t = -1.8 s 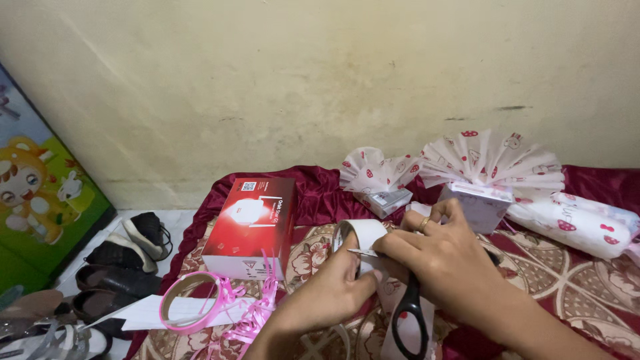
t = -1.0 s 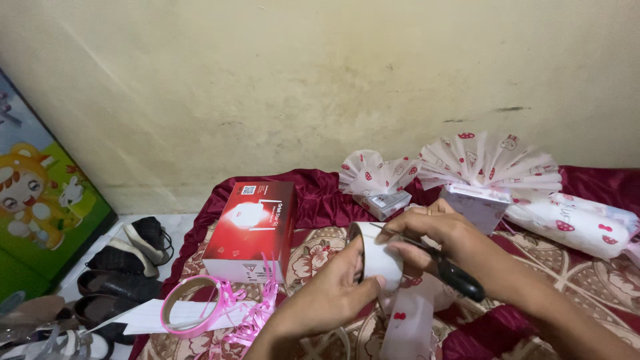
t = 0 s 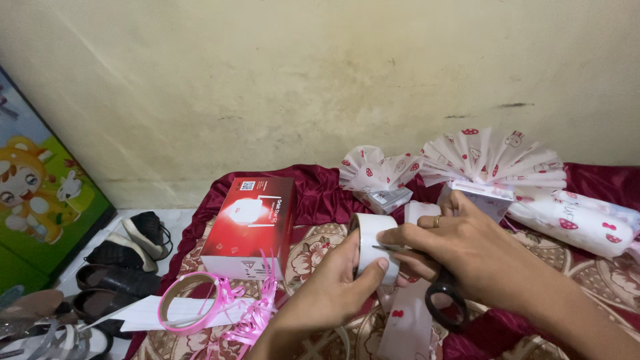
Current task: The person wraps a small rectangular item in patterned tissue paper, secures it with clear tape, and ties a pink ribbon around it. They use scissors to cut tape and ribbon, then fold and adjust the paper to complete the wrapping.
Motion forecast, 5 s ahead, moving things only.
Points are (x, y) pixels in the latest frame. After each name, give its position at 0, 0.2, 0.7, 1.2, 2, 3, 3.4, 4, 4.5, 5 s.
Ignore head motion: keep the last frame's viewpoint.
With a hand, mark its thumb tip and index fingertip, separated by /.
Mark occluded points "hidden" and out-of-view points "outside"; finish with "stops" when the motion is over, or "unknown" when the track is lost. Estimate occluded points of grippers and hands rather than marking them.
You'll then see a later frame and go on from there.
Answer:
black-handled scissors: (436, 278) (449, 283) (439, 281) (451, 274) (441, 278) (439, 274) (443, 264) (441, 276) (433, 277) (449, 275)
left hand: (387, 261)/(397, 237) (387, 261)/(397, 237) (386, 258)/(397, 242) (387, 267)/(393, 238) (384, 261)/(391, 232) (380, 260)/(386, 232) (385, 264)/(392, 233) (383, 263)/(389, 232) (378, 257)/(384, 228) (384, 265)/(391, 233)
right hand: (406, 268)/(394, 240) (406, 270)/(385, 239) (403, 272)/(393, 246) (406, 269)/(383, 241) (413, 257)/(380, 244) (408, 263)/(379, 245) (400, 248)/(382, 232) (405, 273)/(384, 248) (415, 259)/(380, 242) (397, 265)/(379, 238)

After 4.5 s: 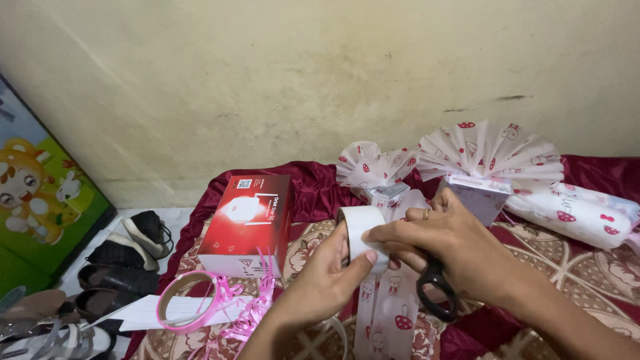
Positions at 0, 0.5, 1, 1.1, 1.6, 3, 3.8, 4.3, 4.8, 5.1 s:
wide clear tape roll: (363, 237) (369, 242) (368, 241) (370, 244) (372, 245) (376, 240) (369, 232) (366, 228) (362, 228) (317, 217)
black-handled scissors: (430, 272) (446, 270) (436, 261) (442, 259) (440, 253) (477, 219) (484, 209) (477, 260) (470, 247) (484, 220)
left hand: (375, 253)/(380, 223) (381, 260)/(388, 229) (382, 262)/(391, 233) (382, 264)/(390, 232) (382, 265)/(389, 234) (383, 268)/(396, 231) (368, 244)/(380, 228) (356, 237)/(378, 235) (353, 232)/(372, 225) (333, 222)/(325, 212)
right hand: (412, 254)/(377, 238) (394, 261)/(376, 234) (394, 255)/(376, 240) (394, 255)/(376, 240) (392, 255)/(377, 242) (414, 213)/(397, 200) (416, 218)/(396, 201) (404, 252)/(378, 205) (403, 233)/(381, 201) (466, 224)/(446, 200)

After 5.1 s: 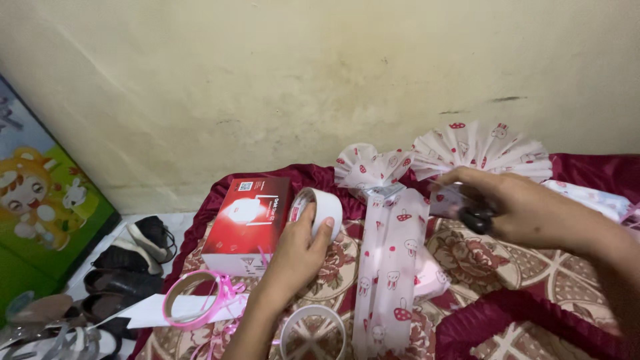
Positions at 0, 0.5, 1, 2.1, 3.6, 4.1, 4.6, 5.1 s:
wide clear tape roll: (316, 213) (322, 229) (324, 235) stops
black-handled scissors: (472, 214) (498, 301) (498, 318) (498, 318) (498, 318) (498, 318) (491, 291) (494, 290)
narrow white tape roll: (312, 335) (312, 335) (312, 335) (312, 335) (312, 335) (312, 335) (303, 333) (269, 293)
patterned tissue paper sheet: (390, 270) (390, 270) (398, 279) (405, 277) (410, 282) (404, 306) (390, 320) (390, 320)
left hand: (332, 219)/(325, 211) (337, 236)/(324, 210) (372, 267)/(364, 247) (394, 261)/(373, 232) (367, 252)/(374, 224) (356, 347)/(359, 262) (299, 311)/(306, 297) (261, 262)/(253, 256)
right hand: (458, 219)/(439, 198) (510, 321)/(480, 271) (448, 272)/(433, 251) (427, 257)/(407, 229) (453, 242)/(440, 226) (446, 244)/(431, 231) (497, 286)/(482, 253) (508, 306)/(483, 267)

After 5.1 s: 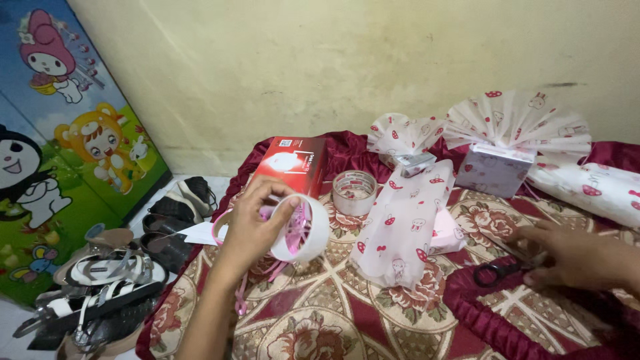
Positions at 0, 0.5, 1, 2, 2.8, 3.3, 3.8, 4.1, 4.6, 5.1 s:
black-handled scissors: (512, 262) (516, 277) (532, 279) (347, 192) (343, 214) (342, 236) (351, 191) (358, 187) (347, 195) (353, 190)
narrow white tape roll: (299, 229) (318, 209) (325, 232) (341, 237) (340, 240) (342, 241) (341, 234) (342, 235) (336, 245) (335, 243)
left hand: (295, 201)/(289, 197) (309, 200)/(307, 190) (327, 229)/(327, 201) (329, 228)/(333, 204) (330, 229)/(333, 204) (350, 244)/(338, 216) (331, 236)/(330, 203) (326, 227)/(327, 189) (339, 235)/(329, 218) (338, 239)/(332, 217)
right hand: (525, 280)/(505, 243) (514, 265)/(485, 249) (558, 320)/(517, 242) (379, 231)/(357, 182) (351, 241)/(347, 216) (363, 235)/(346, 224) (349, 220)/(351, 210) (350, 214)/(353, 202) (344, 224)/(345, 211) (343, 220)/(348, 209)

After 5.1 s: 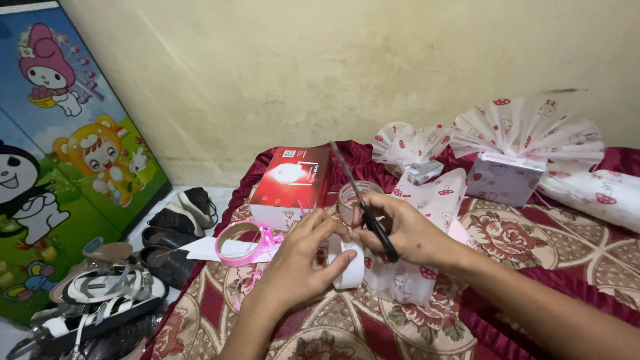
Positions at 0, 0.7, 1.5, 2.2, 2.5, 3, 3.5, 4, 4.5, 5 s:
black-handled scissors: (366, 208) (349, 224) (369, 224) (381, 232) (384, 233) (385, 231) (395, 221) (550, 236) (555, 240) outside
narrow white tape roll: (346, 262) (344, 250) (335, 267) (337, 273) (337, 273) (337, 268) (337, 250) (331, 244) (337, 236) (337, 236)
left hand: (350, 258)/(343, 236) (329, 248)/(323, 237) (324, 235)/(317, 230) (323, 235)/(319, 232) (324, 235)/(319, 235) (323, 232)/(320, 226) (315, 229)/(316, 227) (305, 230)/(304, 232) (293, 199)/(285, 195) (293, 217)/(288, 211)
right hand: (353, 238)/(358, 226) (346, 263)/(348, 228) (392, 275)/(375, 222) (404, 267)/(380, 223) (401, 266)/(383, 228) (400, 268)/(389, 227) (406, 266)/(388, 203) (556, 286)/(538, 230) (568, 271)/(546, 231) (557, 272)/(542, 238)

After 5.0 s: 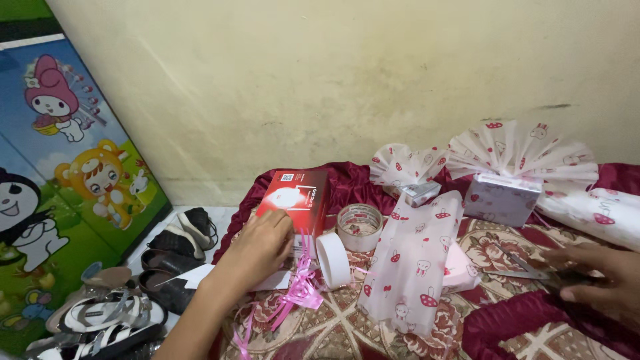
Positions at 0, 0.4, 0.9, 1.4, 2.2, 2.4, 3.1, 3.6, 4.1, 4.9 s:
narrow white tape roll: (333, 260) (333, 260) (333, 260) hidden hidden hidden hidden hidden hidden (323, 251)
patterned tissue paper sheet: (412, 260) (412, 260) (412, 260) (406, 256) (408, 256) (420, 256) (424, 257) (427, 256) (425, 255) (434, 244)
small pink wrapped package: (457, 268) (457, 268) (456, 274) (437, 280) (441, 302) stops
left hand: (290, 239)/(284, 234) (290, 247)/(285, 228) (302, 254)/(290, 216) (374, 264)/(362, 234) (384, 226)/(379, 216) (394, 233)/(388, 220) (376, 229)/(370, 221) (358, 275)/(350, 257) (347, 254)/(340, 239) (332, 264)/(312, 234)
right hand: (560, 293)/(543, 256) (536, 277)/(521, 247) (449, 263)/(460, 246) (467, 282)/(476, 278) (462, 235)/(447, 227) (485, 251)/(475, 232) (472, 222)/(469, 227) (496, 241)/(491, 245) (466, 232)/(457, 216) (476, 210)/(465, 198)

